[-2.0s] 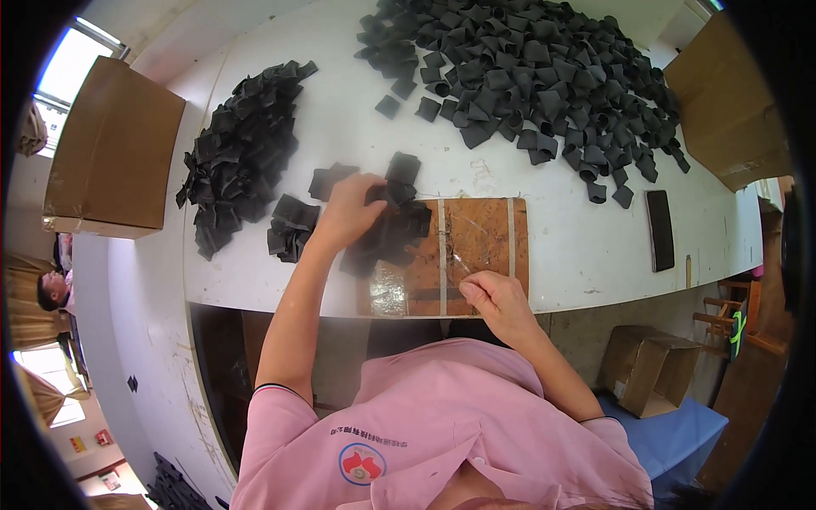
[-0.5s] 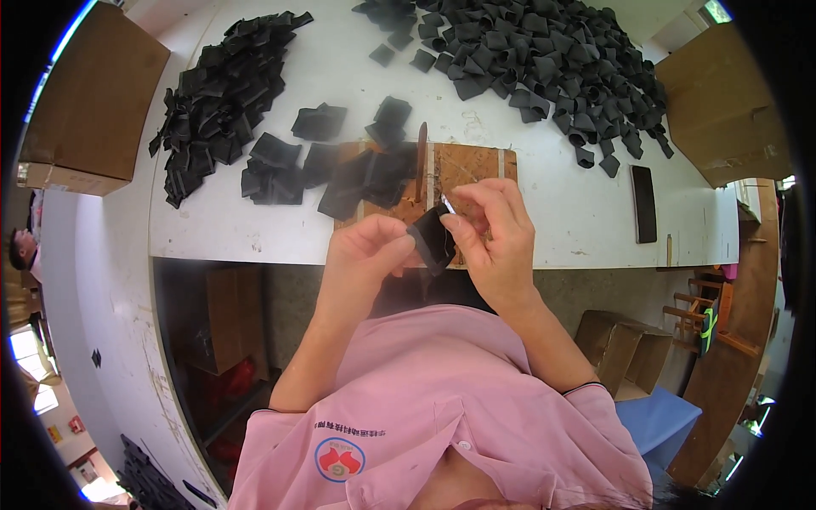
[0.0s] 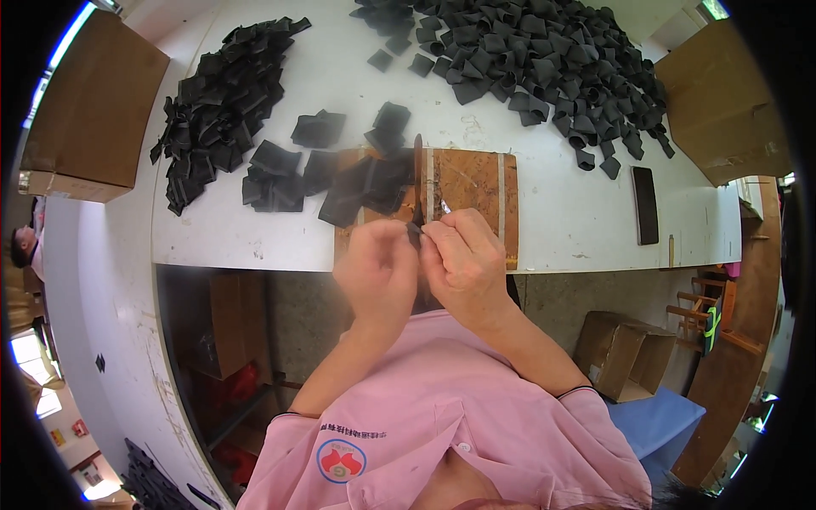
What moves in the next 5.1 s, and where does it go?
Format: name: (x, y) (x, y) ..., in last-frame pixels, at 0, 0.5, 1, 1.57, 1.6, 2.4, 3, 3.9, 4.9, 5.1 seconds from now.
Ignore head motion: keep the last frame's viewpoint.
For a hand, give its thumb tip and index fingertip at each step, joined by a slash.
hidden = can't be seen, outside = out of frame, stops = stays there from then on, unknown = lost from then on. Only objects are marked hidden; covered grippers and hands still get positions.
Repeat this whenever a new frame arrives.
black fabric sleeve: (414, 236) (419, 227) (418, 186) (398, 166) (395, 165) (406, 174) (496, 31) hidden hidden hidden
black fabric sleeve: (393, 117) (393, 117) (393, 117) (393, 117) (393, 117) (393, 117) (393, 117) (402, 247) (416, 223) (427, 221)
left hand: (403, 234)/(400, 227) (400, 222)/(398, 208) (391, 175)/(400, 157) (363, 169)/(364, 157) (357, 171)/(359, 162) (385, 184)/(390, 166) (387, 117)/(380, 111) (392, 251)/(386, 232) (403, 215)/(399, 209) (419, 225)/(416, 209)
right hand: (431, 239)/(433, 232) (436, 216)/(434, 234) (425, 159)/(427, 185) (400, 196)/(417, 154) (402, 194)/(417, 157) (420, 191)/(431, 169) (492, 76)/(477, 106) (416, 213)/(401, 223) (430, 216)/(432, 207) (440, 210)/(439, 208)

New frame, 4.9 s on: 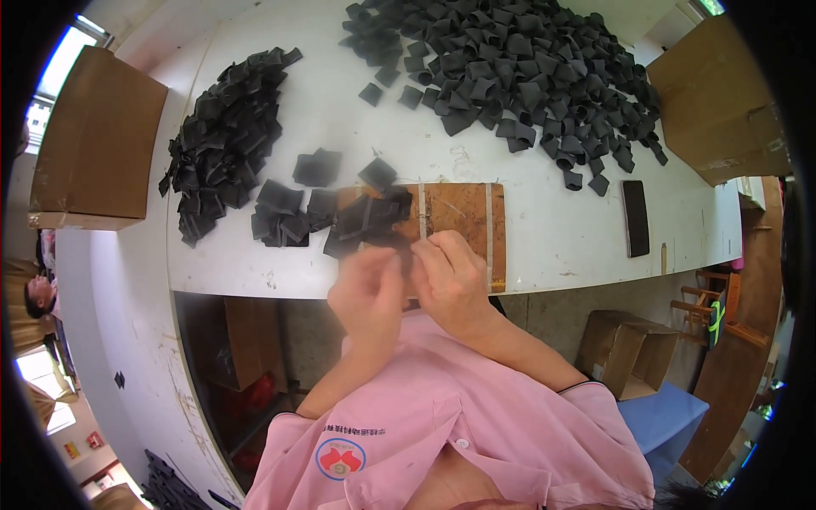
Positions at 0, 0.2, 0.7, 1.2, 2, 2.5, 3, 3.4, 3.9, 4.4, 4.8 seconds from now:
black fabric sleeve: (405, 261) (412, 264) (391, 233) (411, 225) (383, 236) (377, 239) (399, 228) (391, 230) (396, 234) hidden hidden
black fabric sleeve: (377, 175) (377, 175) (377, 175) (377, 175) (377, 175) (377, 175) (377, 175) (377, 175) (377, 175) (373, 175) (405, 276)
left hand: (392, 259)/(389, 253) (404, 274)/(400, 260) (359, 241)/(368, 215) (390, 246)/(386, 205) (357, 236)/(359, 227) (339, 240)/(347, 238) (382, 239)/(378, 231) (377, 232)/(371, 230) (379, 230)/(375, 226) (359, 176)/(353, 174) (376, 251)/(382, 244)
right hand: (416, 257)/(417, 250) (423, 255)/(422, 252) (404, 216)/(409, 239) (408, 267)/(429, 214) (392, 258)/(401, 228) (400, 244)/(406, 232) (406, 240)/(401, 224) (407, 244)/(402, 222) (401, 246)/(408, 226) (448, 195)/(444, 196) (404, 268)/(401, 260)

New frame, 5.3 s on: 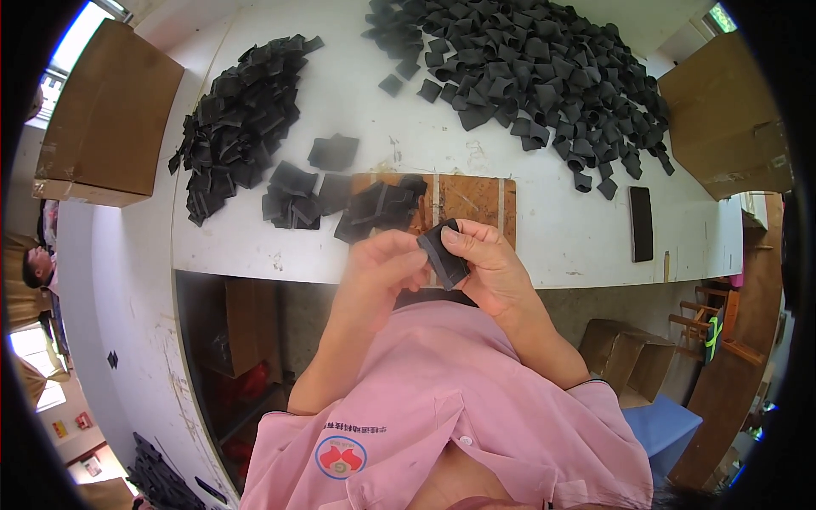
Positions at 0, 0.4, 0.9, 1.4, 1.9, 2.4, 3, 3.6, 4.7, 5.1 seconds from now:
black fabric sleeve: (444, 252) (425, 228) (413, 236) (408, 206) (428, 211) (401, 212) (405, 203) (410, 206) hidden hidden
black fabric sleeve: (413, 189) (413, 189) (413, 189) (413, 189) (413, 189) (413, 189) (413, 189) (413, 189) (414, 192) (394, 225)
left hand: (418, 254)/(422, 249) (421, 246)/(419, 247) (408, 238)/(402, 219) (382, 210)/(391, 194) (412, 212)/(413, 195) (366, 210)/(374, 214) (393, 208)/(393, 212) (407, 206)/(402, 201) (409, 184)/(403, 180) (390, 211)/(399, 209)
right hand: (449, 228)/(435, 234) (424, 245)/(430, 232) (431, 229)/(430, 234) (421, 184)/(425, 211) (413, 240)/(434, 196) (424, 216)/(433, 206) (421, 213)/(434, 210) (420, 215)/(432, 206) (447, 234)/(443, 242) (433, 264)/(428, 244)

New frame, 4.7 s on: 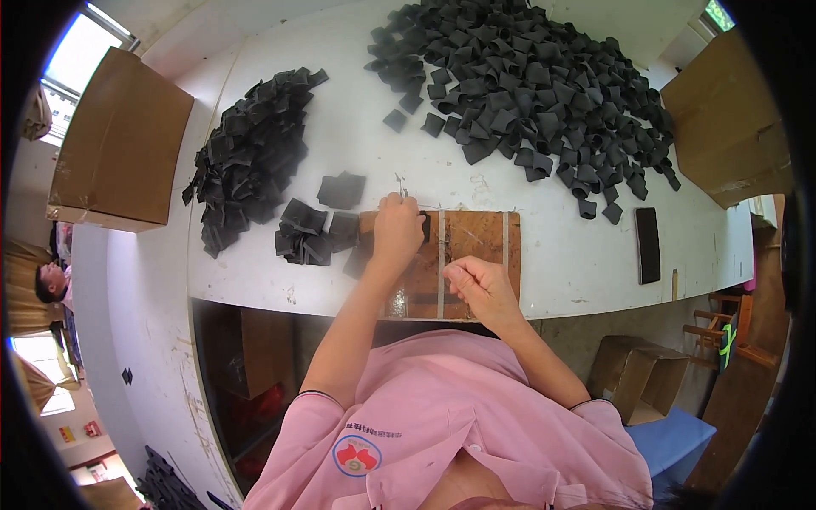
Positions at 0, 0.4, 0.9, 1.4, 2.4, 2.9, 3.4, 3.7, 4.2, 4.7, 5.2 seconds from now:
black fabric sleeve: (422, 227) (401, 264) (472, 290) (459, 287) (444, 273) (430, 272) (423, 285) (416, 264) (425, 271) (410, 258) (401, 258)
left hand: (417, 219)/(411, 215) (397, 251)/(405, 250) (428, 292)/(437, 281) (442, 290)/(440, 291) (432, 284)/(431, 282) (419, 285)/(413, 282) (403, 285)/(405, 271) (388, 276)/(399, 244) (411, 277)/(404, 240) (418, 261)/(410, 234) (366, 255)/(378, 256)
right hand: (453, 271)/(449, 277) (438, 303)/(432, 285) (470, 280)/(464, 276) (456, 284)/(452, 267) (452, 287)/(454, 285) (440, 283)/(442, 273) (437, 286)/(439, 298) (425, 242)/(427, 263) (427, 245)/(432, 260) (430, 265)/(443, 239) (428, 265)/(434, 259)

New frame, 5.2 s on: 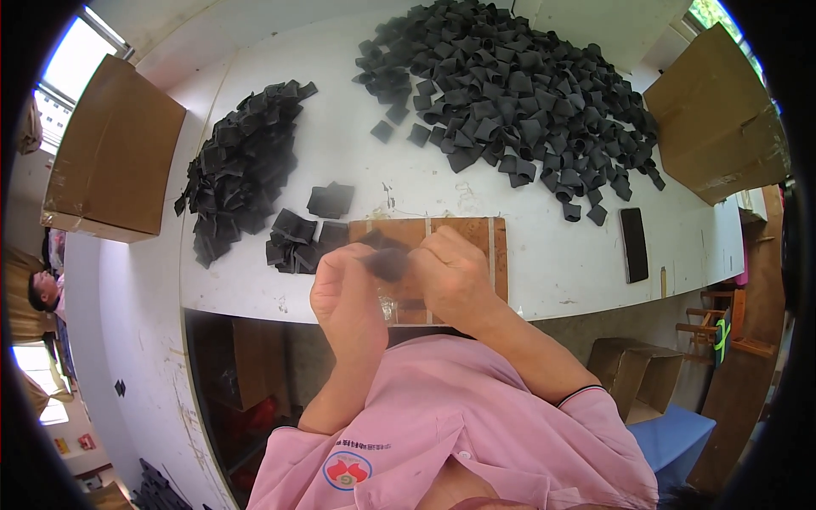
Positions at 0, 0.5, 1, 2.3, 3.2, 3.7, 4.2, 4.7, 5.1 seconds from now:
black fabric sleeve: (388, 264) (392, 262) (413, 264) hidden hidden hidden hidden hidden hidden
black fabric sleeve: (365, 247) (365, 247) (365, 247) (375, 246) (435, 293) (430, 286) (429, 286) (428, 271) (422, 278)
left hand: (353, 260)/(365, 261) (382, 271)/(386, 252) (395, 264)/(396, 257) (368, 259)/(366, 256) (415, 295)/(418, 288) (419, 295)/(414, 290) (432, 300)/(426, 299) (416, 291)/(413, 294) (420, 294)/(418, 289)
right hand: (414, 271)/(420, 264) (398, 286)/(408, 251) (412, 272)/(416, 263) (421, 307)/(426, 305) (433, 300)/(440, 290) (441, 302)/(447, 299) (434, 306)/(439, 292) (432, 288)/(436, 283) (427, 289)/(433, 283)

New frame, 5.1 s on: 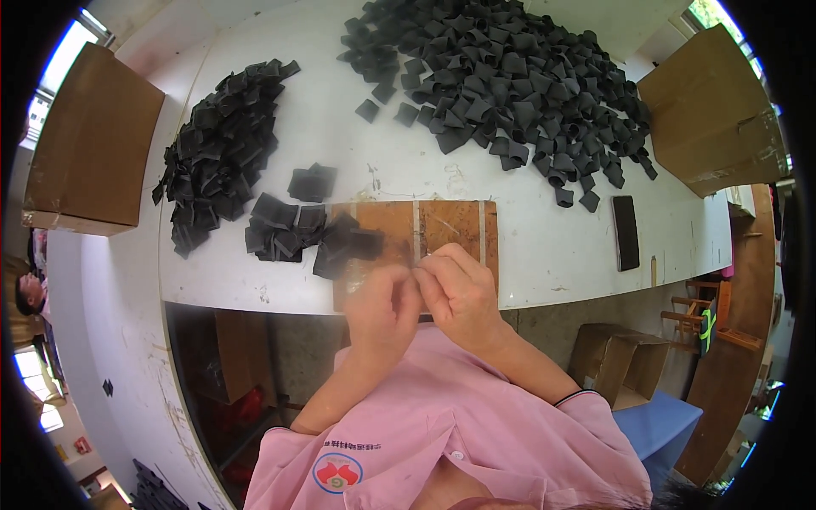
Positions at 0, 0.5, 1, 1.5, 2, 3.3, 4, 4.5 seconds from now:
black fabric sleeve: (413, 265) (407, 283) (384, 248) (389, 259) (398, 254) hidden hidden hidden
black fabric sleeve: (365, 244) (365, 244) hidden hidden hidden (346, 226) (414, 271) (416, 285)
left hand: (410, 282)/(408, 277) (395, 281)/(391, 264) (353, 256)/(370, 223) (364, 253)/(371, 230) (385, 250)/(374, 213) (365, 247)/(365, 234) (374, 264)/(389, 266) (386, 274)/(390, 280)
right hand: (418, 276)/(425, 270) (420, 274)/(425, 279) (402, 224)/(404, 249) (396, 233)/(408, 253) (412, 238)/(421, 218) (423, 267)/(422, 266) (432, 293)/(428, 283) (436, 316)/(423, 297)

